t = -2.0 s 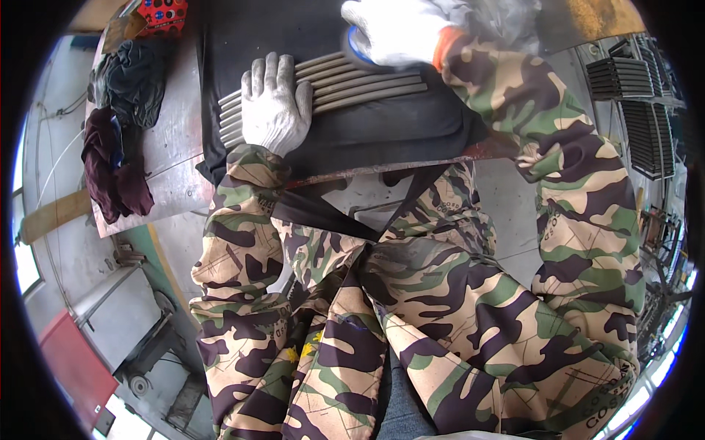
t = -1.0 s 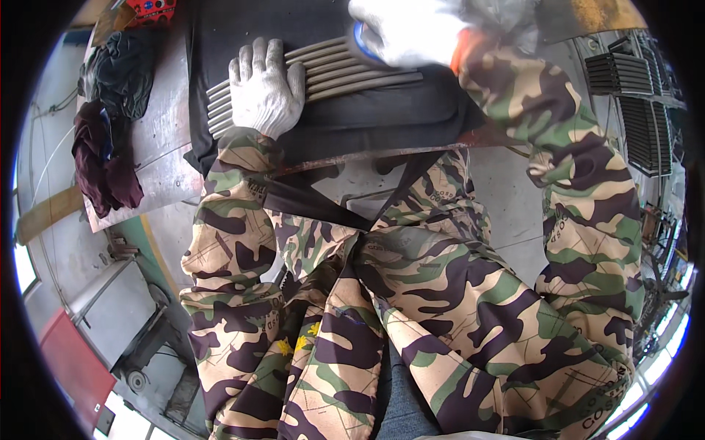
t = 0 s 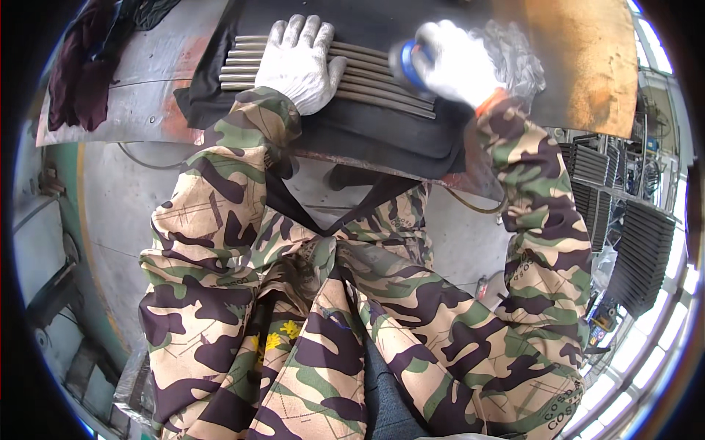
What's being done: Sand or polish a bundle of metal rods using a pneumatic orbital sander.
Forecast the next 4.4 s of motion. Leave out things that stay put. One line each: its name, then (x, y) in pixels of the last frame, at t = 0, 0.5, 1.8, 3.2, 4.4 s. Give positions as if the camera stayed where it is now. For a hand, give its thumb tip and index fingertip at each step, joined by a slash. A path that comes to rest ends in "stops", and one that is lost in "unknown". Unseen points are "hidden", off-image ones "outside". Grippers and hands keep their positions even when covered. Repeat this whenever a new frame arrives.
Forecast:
blue pneumatic orbital sander: (413, 65) (411, 84) (392, 70) (369, 61) (360, 67)
bundle of metal rods: (336, 73) (335, 70) (334, 68) (329, 69) (327, 58)
left hand: (344, 56)/(336, 25) (335, 50)/(325, 21) (325, 59)/(319, 26) (311, 69)/(306, 28) (320, 36)/(305, 4)
right hand: (423, 58)/(427, 45) (416, 71)/(421, 58) (395, 62)/(400, 48) (374, 46)/(378, 31) (366, 47)/(376, 37)

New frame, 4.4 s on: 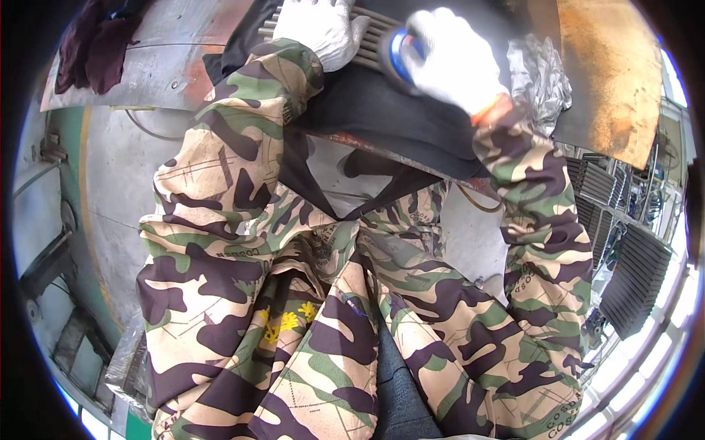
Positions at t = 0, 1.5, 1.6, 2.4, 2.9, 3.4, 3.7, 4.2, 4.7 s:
blue pneumatic orbital sander: (401, 55) (431, 65) (429, 60) (410, 40) (399, 46) (402, 43) (412, 33) (433, 57) (440, 70)
bundle of metal rods: (363, 41) (374, 51) (371, 47) (368, 51) (367, 41) (364, 42) (370, 43) stops
right hand: (411, 35)/(422, 26) (441, 48)/(451, 39) (443, 47)/(452, 38) (424, 32)/(432, 23) (411, 35)/(418, 25) (414, 32)/(422, 22) (425, 23)/(431, 14) (447, 47)/(457, 38) (455, 59)/(465, 50)

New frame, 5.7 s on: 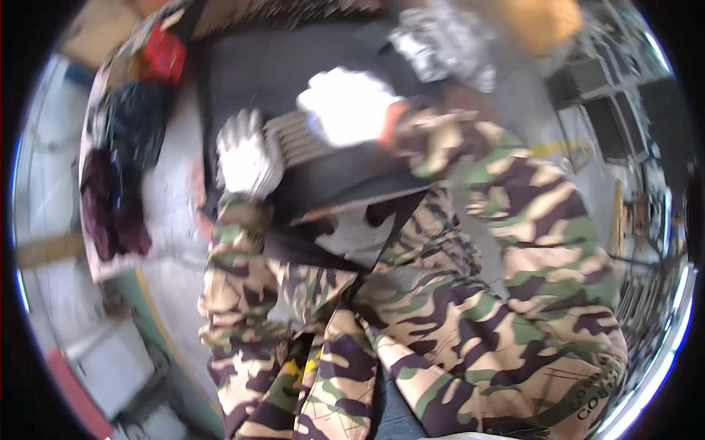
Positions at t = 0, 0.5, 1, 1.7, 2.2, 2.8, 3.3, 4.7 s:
blue pneumatic orbital sander: (316, 123) hidden hidden hidden hidden (295, 129) (301, 136) (290, 126)
bundle of metal rods: (300, 134) (295, 146) (294, 144) (294, 142) (300, 138) (282, 143) (287, 138) (288, 131)
left hand: (273, 133)/(260, 110) (258, 146)/(242, 126) (257, 155)/(247, 130) (246, 152)/(237, 128) (256, 146)/(250, 119) (256, 131)/(240, 113) (252, 126)/(236, 110) (255, 116)/(233, 102)
right hand: (326, 117)/(325, 107) (306, 119)/(300, 107) (301, 125)/(296, 115) (293, 127)/(291, 118) (297, 102)/(297, 104) (300, 116)/(299, 102) (294, 121)/(290, 107) (287, 112)/(290, 99)

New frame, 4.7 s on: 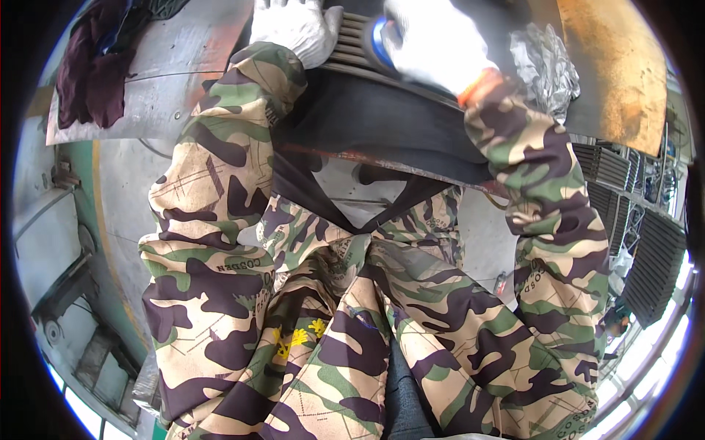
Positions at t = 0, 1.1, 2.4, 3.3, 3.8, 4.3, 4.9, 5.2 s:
blue pneumatic orbital sander: (382, 43) (388, 62) (389, 34) (430, 46) (388, 47) (397, 38) (428, 33) (455, 57)
bundle of metal rods: (356, 46) (355, 46) (360, 35) (378, 40) (360, 33) (367, 32) (382, 35) (382, 49)
left hand: (333, 9)/outside (338, 17)/outside (342, 2)/outside (344, 3)/outside (333, 2)/outside outside outside (340, 13)/outside
right hand: (391, 26)/(402, 17) (396, 46)/(407, 35) (401, 21)/(411, 10) (446, 29)/(456, 20) (405, 29)/(413, 20) (409, 19)/(420, 7) (443, 15)/(455, 7) (469, 41)/(480, 33)

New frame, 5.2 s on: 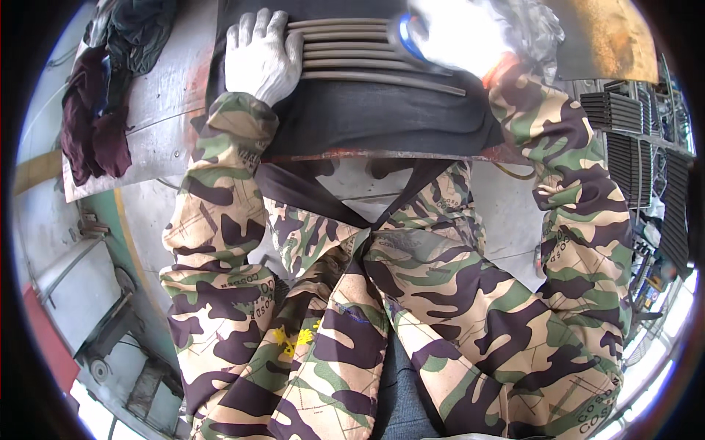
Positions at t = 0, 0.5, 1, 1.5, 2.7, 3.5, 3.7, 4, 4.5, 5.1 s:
blue pneumatic orbital sander: (409, 36) (398, 37) (385, 24) (363, 40) (352, 27) (380, 27) (403, 38) (401, 34) (339, 35) (412, 39)
bundle of metal rods: (344, 49) (342, 50) (341, 54) (331, 49) (341, 65) (346, 67) (341, 61) (342, 57) (336, 66) (343, 62)
left hand: (295, 30)/(283, 11) (287, 25)/(275, 6) (291, 34)/(277, 15) (294, 29)/(275, 6) (300, 41)/(280, 19) (297, 44)/(280, 23) (290, 38)/(275, 20) stops
right hand: (416, 17)/(425, 6) (408, 20)/(415, 10) (393, 12)/(398, 3) (364, 20)/(368, 9) (350, 5)/outside (389, 10)/(394, 0) (412, 22)/(418, 11) (408, 23)/(415, 11) (350, 16)/(350, 8) (419, 25)/(425, 14)

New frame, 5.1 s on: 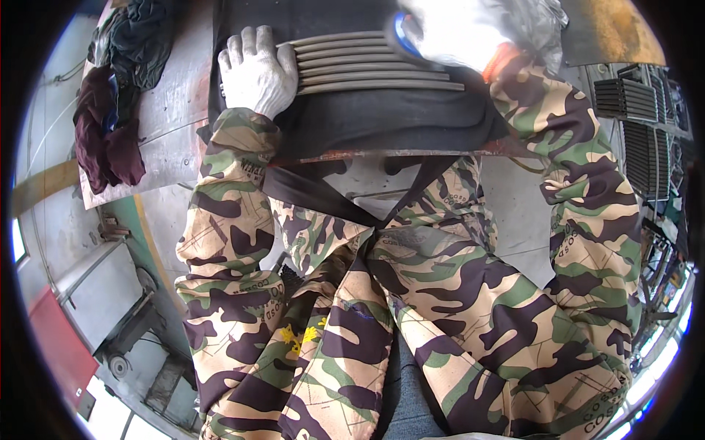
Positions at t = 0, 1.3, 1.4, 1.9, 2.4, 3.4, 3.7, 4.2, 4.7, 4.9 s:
blue pneumatic orbital sander: (404, 35) (388, 41) (373, 45) (334, 55) (339, 47) (347, 54) (344, 62) (336, 44) (327, 60) (328, 61)
bundle of metal rods: (339, 63) (325, 62) (314, 68) (317, 62) (319, 65) (319, 66) (317, 67) (316, 59) (312, 59) (311, 62)
left hand: (282, 44)/(266, 29) (275, 54)/(261, 29) (268, 57)/(250, 33) (278, 55)/(262, 30) (280, 53)/(256, 31) (282, 55)/(256, 34) (284, 58)/(261, 34) (280, 45)/(261, 26) (276, 41)/(259, 26) (276, 42)/(261, 26)
right hand: (410, 20)/(415, 8) (386, 29)/(387, 13) (378, 30)/(380, 14) (330, 40)/(332, 23) (331, 33)/(333, 15) (337, 37)/(336, 20) (337, 45)/(337, 28) (332, 32)/(333, 15) (319, 47)/(318, 27) (317, 44)/(318, 25)

